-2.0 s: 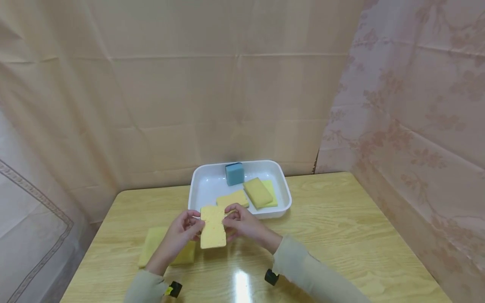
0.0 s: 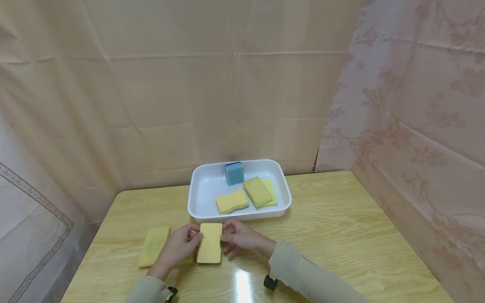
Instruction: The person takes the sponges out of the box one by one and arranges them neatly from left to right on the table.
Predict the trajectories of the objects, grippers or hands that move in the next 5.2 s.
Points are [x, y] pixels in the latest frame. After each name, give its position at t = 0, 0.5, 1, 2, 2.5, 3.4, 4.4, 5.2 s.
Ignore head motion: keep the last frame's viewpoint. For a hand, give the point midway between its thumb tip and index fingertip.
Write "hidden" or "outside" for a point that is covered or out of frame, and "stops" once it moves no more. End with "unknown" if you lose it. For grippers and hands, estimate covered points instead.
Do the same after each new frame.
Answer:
left hand: [203, 233] [203, 234] [203, 236] [203, 238] [202, 235] [203, 233] [220, 216] [222, 209]
right hand: [222, 234] [222, 234] [221, 235] [221, 235] [220, 236] [225, 235] [241, 199] [247, 190]

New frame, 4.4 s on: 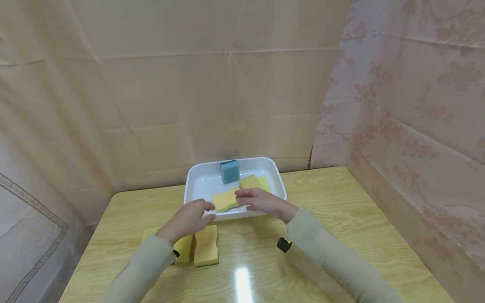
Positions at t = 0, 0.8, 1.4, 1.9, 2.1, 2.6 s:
left hand: [216, 214] [217, 208] [215, 200] [219, 191] [223, 191] [228, 192]
right hand: [236, 197] [242, 188] [242, 191] [243, 191] [244, 195] [241, 200]

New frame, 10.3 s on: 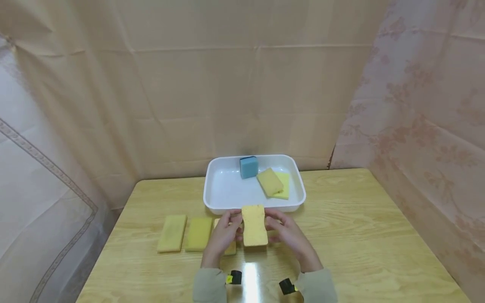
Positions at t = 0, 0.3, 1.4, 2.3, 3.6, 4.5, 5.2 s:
left hand: [242, 213] [243, 217] [245, 226] [246, 224] [250, 191] [243, 161] [244, 158]
right hand: [265, 213] [264, 217] [263, 223] [264, 223] [268, 186] [262, 158] [260, 152]

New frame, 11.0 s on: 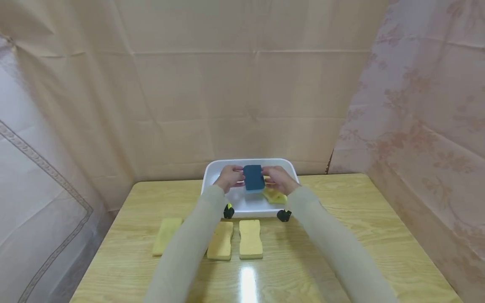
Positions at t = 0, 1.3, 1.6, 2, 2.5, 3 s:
blue scouring sponge: [254, 178] [264, 181] [266, 182] [269, 186] [273, 193] [273, 204]
left hand: [245, 172] [255, 175] [257, 177] [259, 179] [263, 187] [264, 197]
right hand: [263, 170] [273, 174] [276, 175] [279, 179] [284, 187] [285, 196]

